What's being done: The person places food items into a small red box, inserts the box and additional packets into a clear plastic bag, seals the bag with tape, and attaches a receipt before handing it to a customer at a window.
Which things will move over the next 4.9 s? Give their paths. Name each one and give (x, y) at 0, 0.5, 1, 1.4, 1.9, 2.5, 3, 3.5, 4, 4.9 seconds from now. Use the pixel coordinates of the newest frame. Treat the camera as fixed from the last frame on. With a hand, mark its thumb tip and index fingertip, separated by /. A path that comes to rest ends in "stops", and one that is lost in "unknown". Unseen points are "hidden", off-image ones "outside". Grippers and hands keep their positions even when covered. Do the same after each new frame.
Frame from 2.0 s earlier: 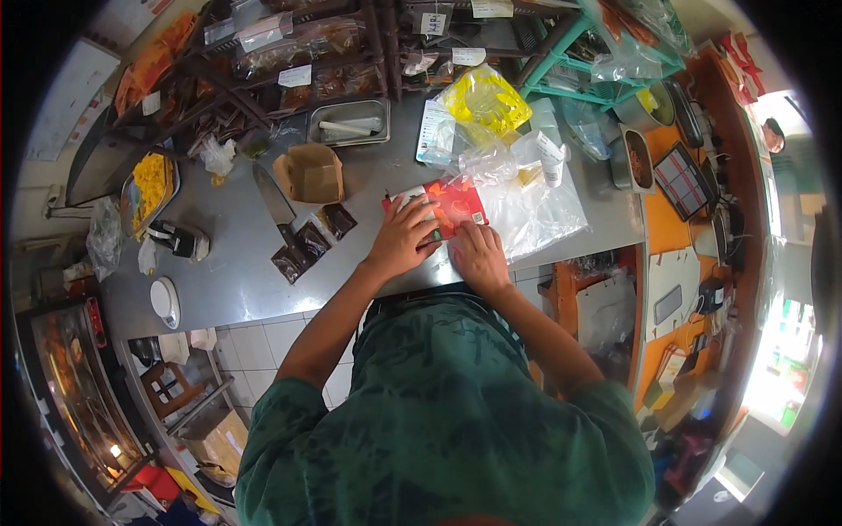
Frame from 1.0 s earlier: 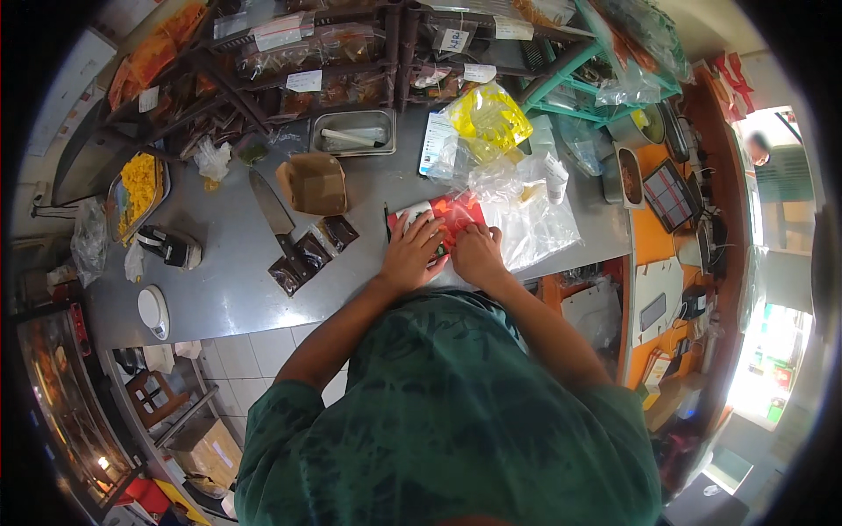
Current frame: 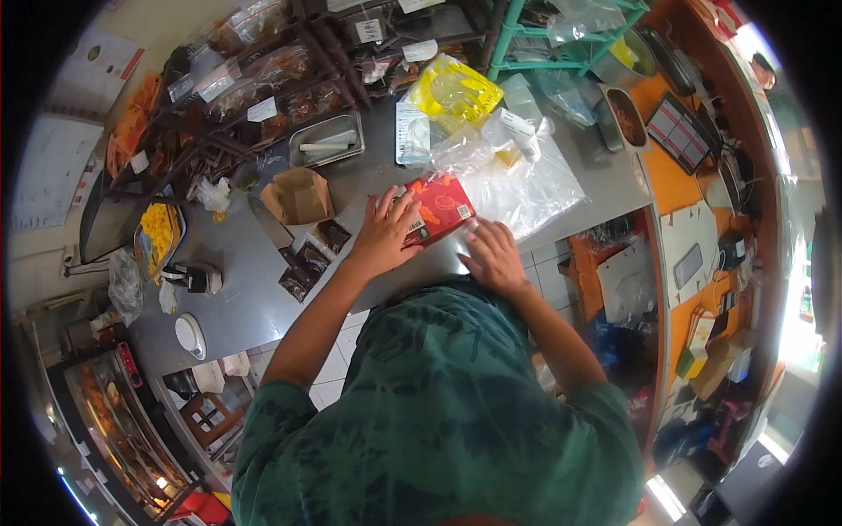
red food box: (429, 213) (419, 203) (418, 206) (418, 208) (418, 232) (421, 234) (422, 237) (419, 237) (422, 232) (410, 223)
left hand: (418, 243)/(416, 205) (392, 189)/(398, 175) (395, 208)/(384, 178) (390, 257)/(384, 237) (380, 244)/(372, 239) (377, 239)/(362, 236) (399, 269)/(385, 233) (400, 278)/(402, 234) (423, 266)/(433, 253) (432, 257)/(435, 243)
right hand: (467, 257)/(465, 234) (457, 251)/(458, 222) (460, 197)/(485, 173) (472, 208)/(479, 170) (458, 220)/(491, 189) (462, 215)/(491, 191) (483, 238)/(508, 211) (463, 257)/(455, 236) (480, 199)/(484, 182) (420, 227)/(416, 214)

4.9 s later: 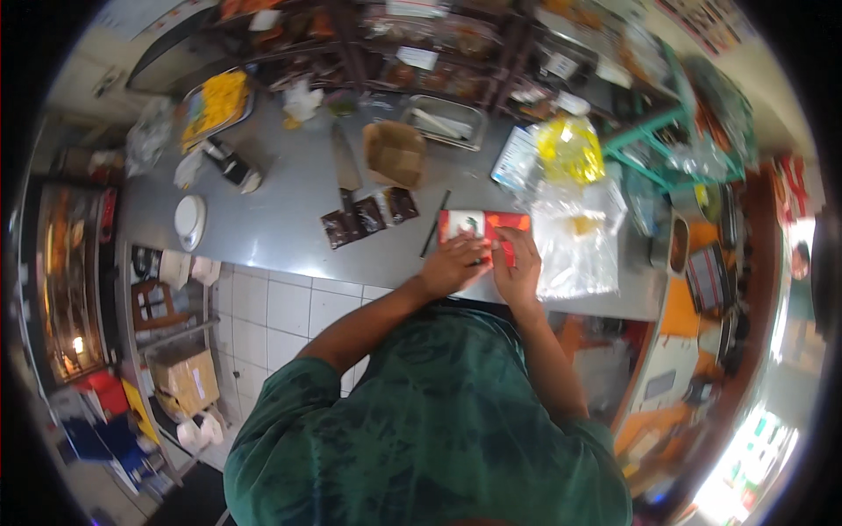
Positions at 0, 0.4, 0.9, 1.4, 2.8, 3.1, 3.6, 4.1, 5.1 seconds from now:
red food box: (484, 235) (496, 228) (507, 221) (487, 227) stops
yellow plastic cup: (587, 224) (587, 224) (587, 224) (587, 224) (587, 224) (587, 224) (593, 216) (633, 284) (655, 285)
crumpled knotted clear plastic bag: (566, 200) (566, 200) (566, 200) (566, 200) (566, 200) (584, 176) (580, 194) stops
black drinking straw: hidden hidden hidden hidden hidden hidden (559, 245) (570, 232) hidden
left hand: (478, 273)/(488, 263) (486, 259)/(491, 243) (506, 254)/(516, 243) (491, 262)/(496, 252) (528, 257)/(537, 249) (569, 237)/(572, 209) (555, 263)/(550, 239) (576, 235)/(570, 227) (680, 283)/(678, 276)
right hand: (496, 245)/(498, 232) (334, 190)/(329, 186) (235, 171)/(243, 174) (264, 214)/(262, 207) (561, 225)/(561, 222) (576, 221)/(591, 208) (589, 219)/(584, 220) (639, 297)/(626, 282) (645, 290)/(663, 292)

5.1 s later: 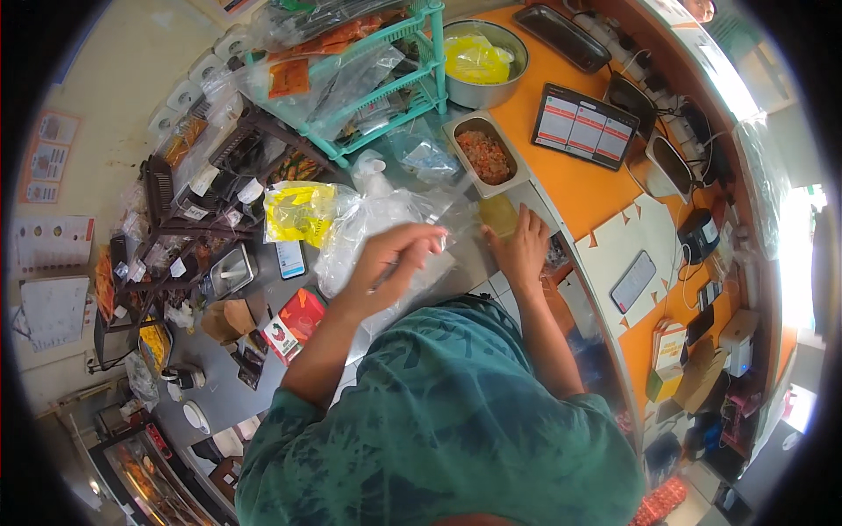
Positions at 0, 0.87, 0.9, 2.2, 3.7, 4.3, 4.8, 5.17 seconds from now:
crumpled knotted clear plastic bag: (368, 224) (385, 220) (386, 221) (364, 261) (333, 240) (348, 244) (362, 239) (363, 236)
white paper receipt: (370, 171) (362, 174) (363, 172) (373, 230) (377, 288) (380, 319) (390, 299) (420, 284)
left hand: (423, 245)/(430, 231) (377, 268)/(360, 249) (374, 272)/(360, 256) (366, 255)/(349, 221) (323, 242)/(320, 236) (342, 236)/(323, 245) (379, 252)/(334, 204) (382, 265)/(343, 206)
right hand: (490, 230)/(521, 207) (372, 173)/(372, 156) (373, 177)/(373, 161) (393, 240)/(382, 221) (361, 257)/(375, 250) (366, 256)/(359, 236) (376, 236)/(371, 230) (380, 237)/(380, 234)

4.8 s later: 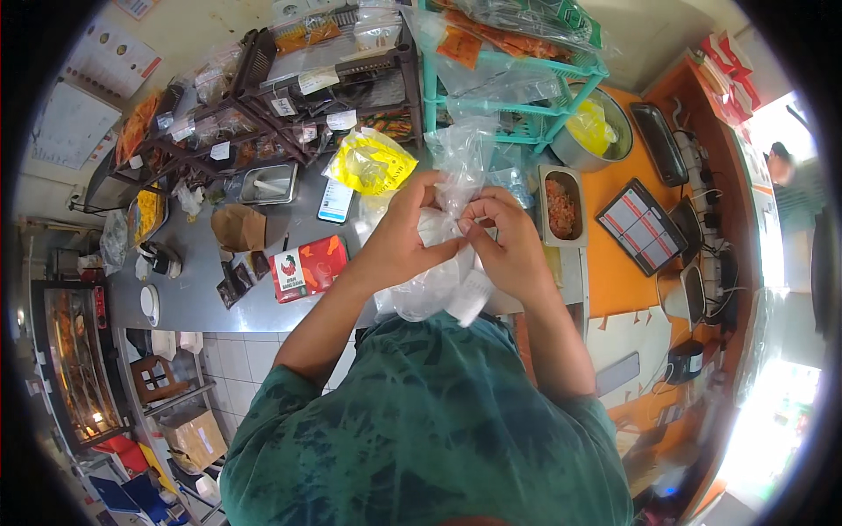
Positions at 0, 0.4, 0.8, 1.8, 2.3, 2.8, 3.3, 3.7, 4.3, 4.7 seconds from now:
crumpled knotted clear plastic bag: (445, 224) (446, 221) (446, 218) (440, 236) (441, 244) (435, 238) (425, 219) (478, 159) (666, 239) (674, 189)
white paper receipt: (470, 292) (502, 291) (467, 267) (506, 270) (501, 279) (492, 289) (552, 262) (575, 270) (639, 425) (582, 410)
left hand: (463, 244)/(450, 180) (457, 257)/(452, 186) (456, 246)/(450, 186) (436, 252)/(436, 193) (438, 221)/(452, 194) (430, 194)/(445, 186) (415, 155)/(431, 150) (488, 204)/(491, 152) (648, 207)/(656, 194) (691, 204)/(676, 165)
right hand: (467, 228)/(466, 221) (469, 231)/(469, 229) (466, 233)/(466, 230) (481, 241)/(488, 237) (479, 239)/(483, 236) (471, 236)/(479, 225) (553, 239)/(559, 222) (606, 257)/(616, 246) (650, 436)/(656, 436) (598, 415)/(606, 411)

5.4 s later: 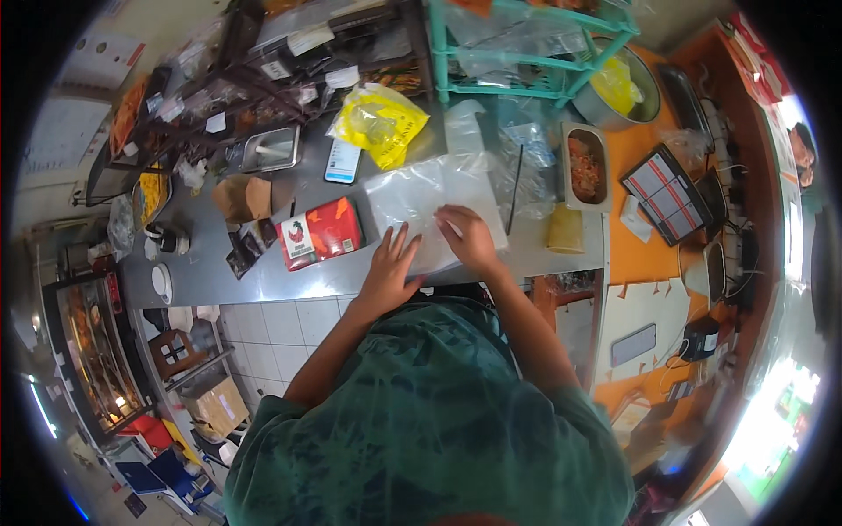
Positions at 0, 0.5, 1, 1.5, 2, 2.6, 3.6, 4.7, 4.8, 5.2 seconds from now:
clear plastic carrier bag: (432, 210) (432, 210) (437, 207) (499, 226) (465, 309) (428, 387) (418, 356) (591, 431) (489, 362) (453, 336)
left hand: (422, 278)/(419, 244) (429, 278)/(419, 228) (461, 246)/(453, 202) (465, 265)/(460, 217) (357, 347)/(446, 328) (398, 360)/(432, 379) (371, 325)/(363, 326) (493, 355)/(520, 353) (449, 313)/(462, 308) (393, 328)/(385, 324)
right hand: (449, 226)/(449, 220) (450, 237)/(452, 218) (452, 245)/(451, 240) (585, 295)/(587, 292) (569, 303)/(562, 311) (501, 418)/(482, 428) (468, 407)/(471, 414) (502, 439)/(518, 430) (473, 418)/(482, 409) (471, 400)/(478, 384)

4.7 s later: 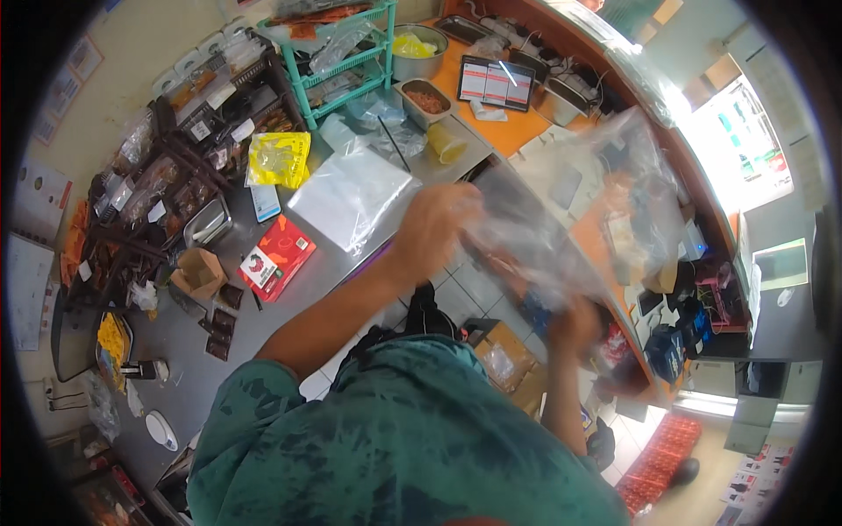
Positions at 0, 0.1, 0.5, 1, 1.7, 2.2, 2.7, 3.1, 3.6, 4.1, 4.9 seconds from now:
red food box: (276, 259) (276, 259) (276, 259) (276, 259) (276, 259) (272, 264) (267, 426) (238, 441) (206, 340) (279, 280) (233, 270)
yellow plastic cup: (446, 142) (446, 142) (446, 142) (446, 142) (446, 142) (446, 142) (446, 142) (446, 142) (446, 142) (446, 142) (425, 174)
clear plastic carrier bag: (579, 210) (470, 267) (430, 277) (357, 314) (338, 379) (295, 399) (248, 461) (222, 456) (170, 416) (276, 280) (254, 262)
left hand: (451, 208)/(464, 188) (407, 245)/(413, 234) (378, 301)/(369, 303) (363, 348)/(334, 351) (320, 440)/(287, 423) (324, 417)/(273, 421) (295, 381)/(243, 376) (266, 397)/(244, 390) (161, 454)/(130, 409) (227, 321)/(230, 299) (211, 296)/(218, 270)
right hand: (539, 306)/(543, 291) (504, 326)/(505, 315) (490, 316)/(483, 302) (407, 139)/(407, 139) (346, 372)/(333, 375) (294, 268)/(249, 263) (321, 396)/(271, 417) (253, 454)/(210, 419) (214, 358)/(177, 340) (295, 307)/(274, 299) (441, 171)/(423, 171)

